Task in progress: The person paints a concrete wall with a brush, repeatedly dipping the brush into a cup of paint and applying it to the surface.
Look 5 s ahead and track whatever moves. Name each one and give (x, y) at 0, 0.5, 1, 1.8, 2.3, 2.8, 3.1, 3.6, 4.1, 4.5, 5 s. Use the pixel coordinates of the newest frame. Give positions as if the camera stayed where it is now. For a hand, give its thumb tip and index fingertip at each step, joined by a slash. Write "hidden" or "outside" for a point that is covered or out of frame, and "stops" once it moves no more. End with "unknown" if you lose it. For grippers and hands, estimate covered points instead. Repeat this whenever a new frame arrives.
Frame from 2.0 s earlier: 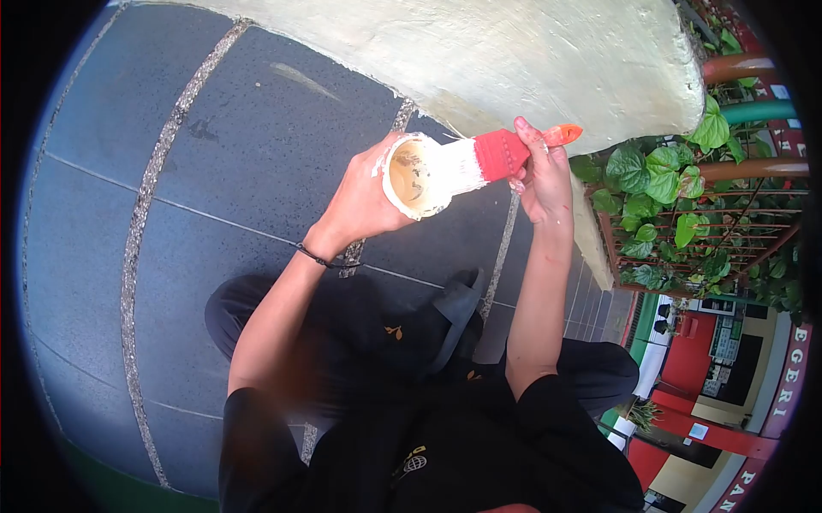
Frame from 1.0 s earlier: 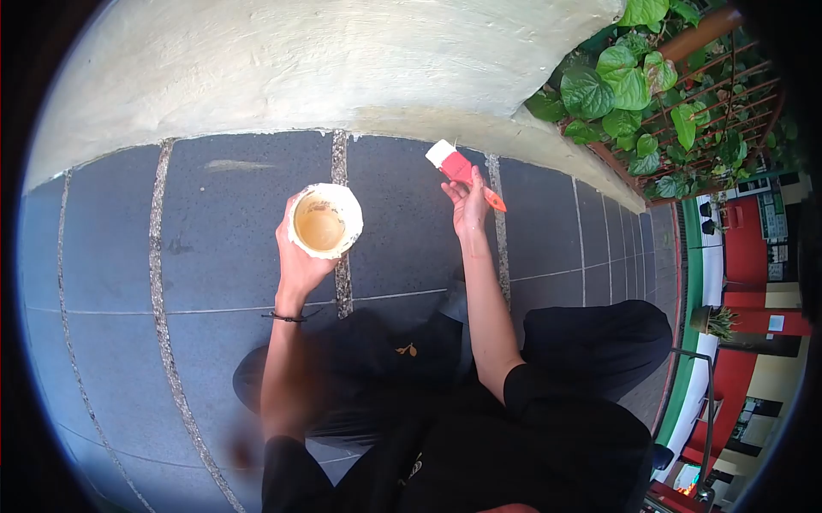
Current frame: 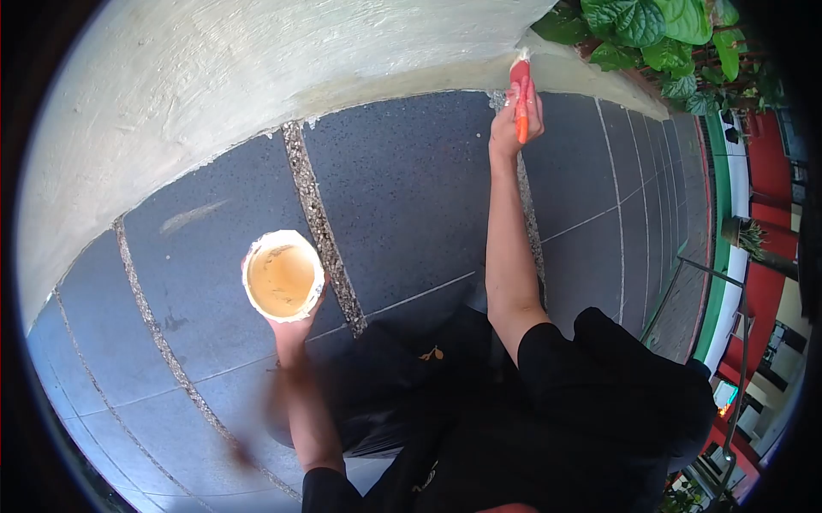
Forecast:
plastic cup of cream paint: (284, 276) (270, 290) (265, 292) (357, 275) (392, 329) (358, 357) (321, 358) (305, 375) (349, 354) (378, 247) (367, 241)
red paintbrush with orange handle: (521, 92) (385, 116) (287, 161) (314, 151) (364, 123) (366, 130) (299, 146) (286, 147) (380, 112) (403, 122) (577, 247)
left hand: (323, 281)/(261, 249) (307, 287)/(259, 256) (308, 288)/(257, 255) (323, 313)/(274, 257) (314, 371)/(259, 337) (283, 383)/(226, 363) (264, 382)/(210, 365) (247, 388)/(201, 367) (274, 379)/(226, 355) (335, 316)/(284, 277) (385, 268)/(359, 236)
right hand: (506, 85)/(521, 76) (373, 116)/(380, 101) (282, 161)/(285, 137) (308, 148)/(309, 128) (363, 127)/(348, 116) (367, 135)/(357, 119) (296, 151)/(286, 141) (287, 154)/(277, 144) (379, 120)/(367, 108) (404, 127)/(386, 117) (558, 258)/(533, 197)

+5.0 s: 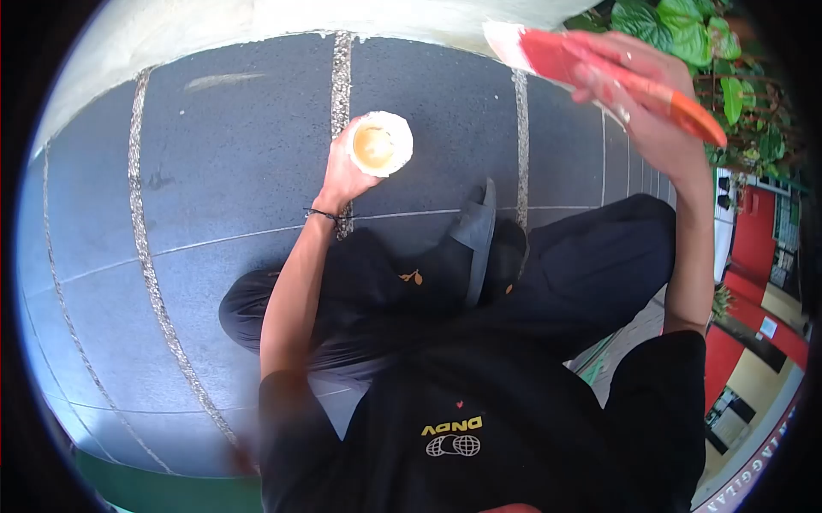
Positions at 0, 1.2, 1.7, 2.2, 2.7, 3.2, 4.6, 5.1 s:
plastic cup of cream paint: (380, 144) (386, 159) (386, 159) (386, 159) (386, 159) (386, 159) (386, 159) (360, 166)
red paintbrush with orange handle: (591, 72) (655, 57) (673, 79) (685, 89) (687, 92) (680, 87) (642, 97) (434, 120)
right hand: (580, 70)/(566, 42) (650, 54)/(628, 26) (667, 71)/(646, 40) (681, 84)/(659, 53) (684, 87)/(664, 57) (676, 81)/(657, 54) (643, 88)/(624, 74) (404, 113)/(403, 108)

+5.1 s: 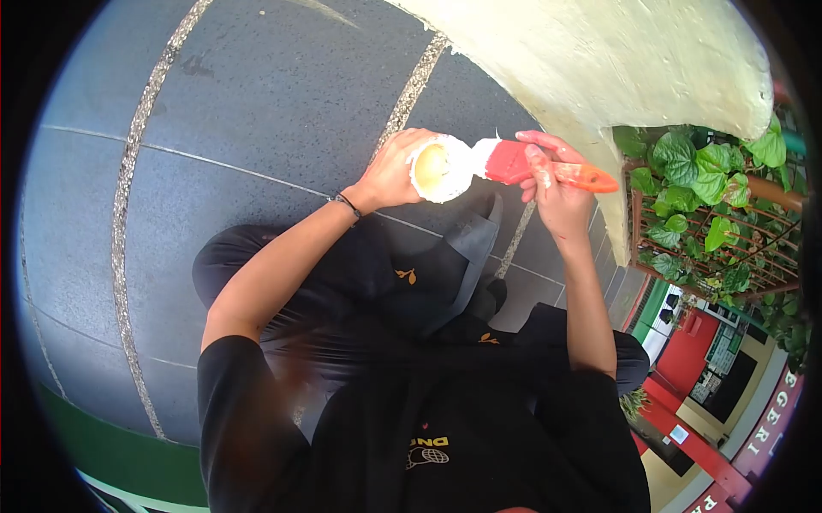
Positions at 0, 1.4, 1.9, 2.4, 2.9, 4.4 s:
plastic cup of cream paint: (439, 168) (463, 143) (434, 111) (434, 116) (453, 94) (428, 98)
red paintbrush with orange handle: (537, 167) (560, 160) (576, 161) (537, 123) (543, 124) (550, 121)
left hand: (441, 183)/(447, 140) (442, 163)/(441, 108) (421, 127)/(398, 84) (414, 134)/(408, 94) (428, 126)/(419, 72) (410, 122)/(395, 74)
right hand: (519, 148)/(513, 142) (591, 168)/(562, 160) (585, 160)/(574, 157) (535, 117)/(547, 118) (544, 113)/(559, 111) (553, 116)/(571, 113)

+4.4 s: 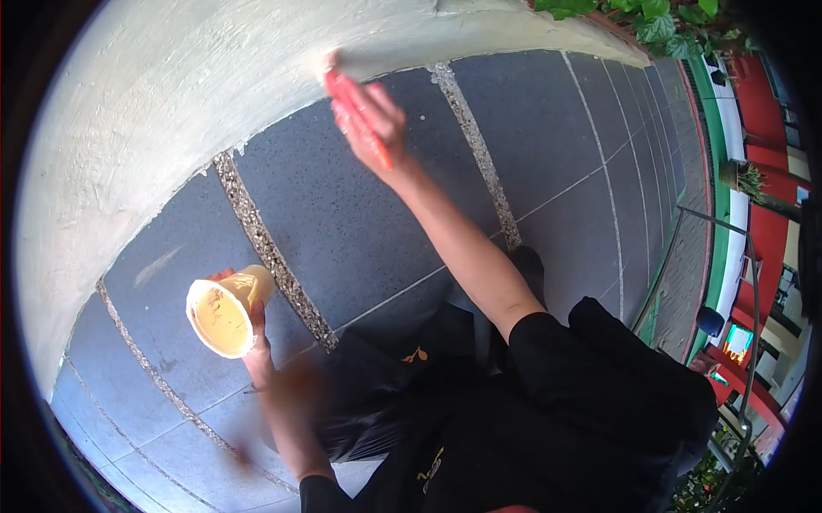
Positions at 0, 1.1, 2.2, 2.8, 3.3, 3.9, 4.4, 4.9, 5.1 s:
plastic cup of cream paint: (227, 312) hidden (415, 281) (551, 209) (547, 241) (530, 253) (528, 261) (502, 271) (487, 272)
red paintbrush with orange handle: (353, 108) hidden (632, 205) (632, 226) (579, 254) (628, 285) (615, 271) (592, 351) (596, 343)
left hand: (257, 301)/(215, 280) (299, 312)/(233, 304) (448, 286)/(407, 254) (572, 210)/(551, 179) (569, 234)/(550, 213) (559, 246)/(517, 230) (546, 262)/(516, 237) (526, 286)/(494, 245) (516, 285)/(482, 244)
right hand: (351, 94)/(359, 68) (266, 471)/(263, 445) (643, 197)/(627, 184) (617, 244)/(608, 212) (559, 287)/(561, 255) (607, 308)/(599, 280) (602, 284)/(592, 266) (606, 341)/(563, 366) (602, 339)/(563, 355)

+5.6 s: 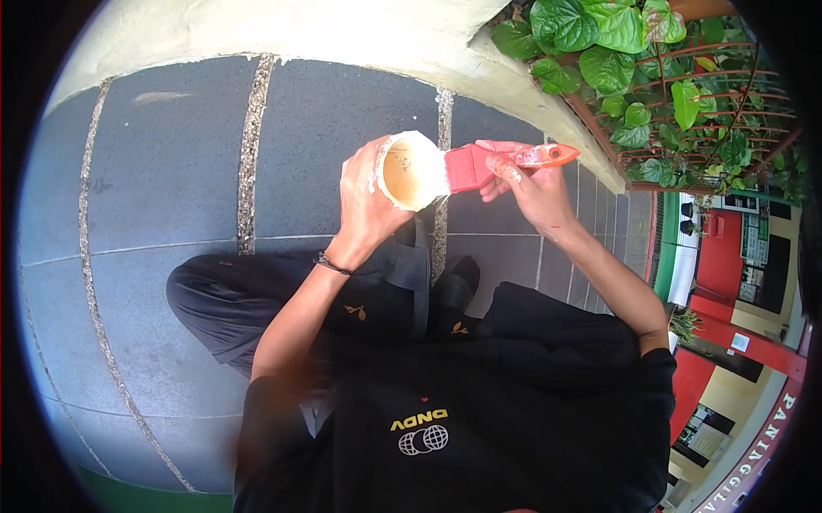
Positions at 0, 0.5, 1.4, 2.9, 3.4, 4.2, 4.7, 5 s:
plastic cup of cream paint: (411, 171) (402, 173) (373, 202) (388, 186) (431, 176) (464, 173) (453, 169) (462, 162)
red paintbrush with orange handle: (495, 163) (486, 162) (504, 104) (464, 97) (522, 120) (501, 113) (502, 119) (521, 124)
left hand: (426, 184)/(401, 140) (425, 188)/(396, 145) (401, 209)/(364, 183) (409, 199)/(378, 160) (446, 191)/(420, 150) (476, 187)/(453, 143) (470, 178)/(441, 135) (479, 176)/(446, 134)
right hand: (490, 158)/(477, 145) (485, 159)/(472, 146) (498, 101)/(515, 96) (463, 99)/(482, 87) (518, 117)/(531, 113) (499, 112)/(510, 104) (499, 114)/(513, 113) (523, 120)/(526, 118)

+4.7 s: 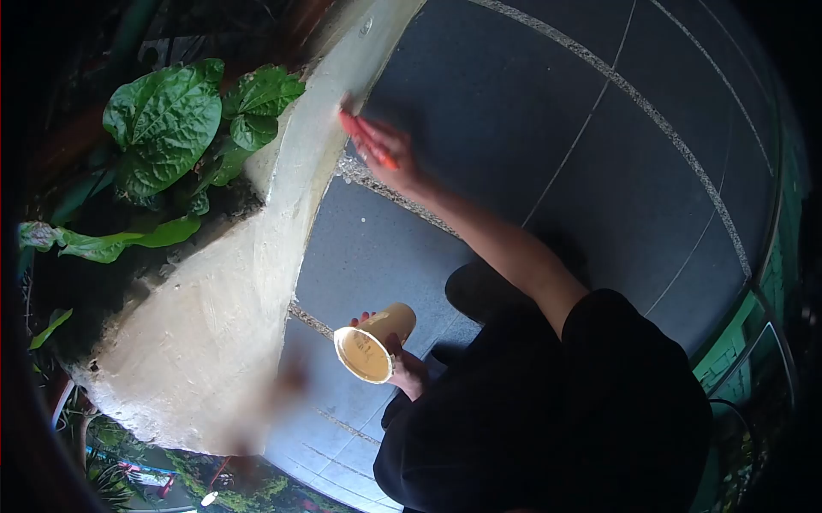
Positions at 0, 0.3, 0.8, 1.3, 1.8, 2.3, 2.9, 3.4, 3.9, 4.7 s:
plastic cup of cream paint: (372, 345) (370, 330) (372, 323) (356, 340) (347, 362) (349, 370) (346, 395) (342, 399) (356, 403) (364, 395)
red paintbrush with orange handle: (365, 136) (382, 89) (347, 165) (430, 45) (337, 195) (317, 256) (317, 265) (327, 211) (323, 214) (341, 161)
left hand: (390, 327)/(346, 318) (388, 324)/(346, 313) (390, 317)/(345, 305) (365, 336)/(329, 325) (353, 358)/(325, 347) (357, 365)/(329, 360) (353, 391)/(332, 379) (357, 391)/(325, 385) (363, 401)/(338, 397) (376, 395)/(344, 386)
right hand: (358, 138)/(356, 117) (374, 86)/(372, 78) (343, 151)/(343, 140) (409, 39)/(417, 28) (328, 193)/(327, 174) (323, 250)/(297, 253) (321, 263)/(302, 269) (328, 206)/(322, 219) (330, 210)/(323, 221) (349, 155)/(340, 169)

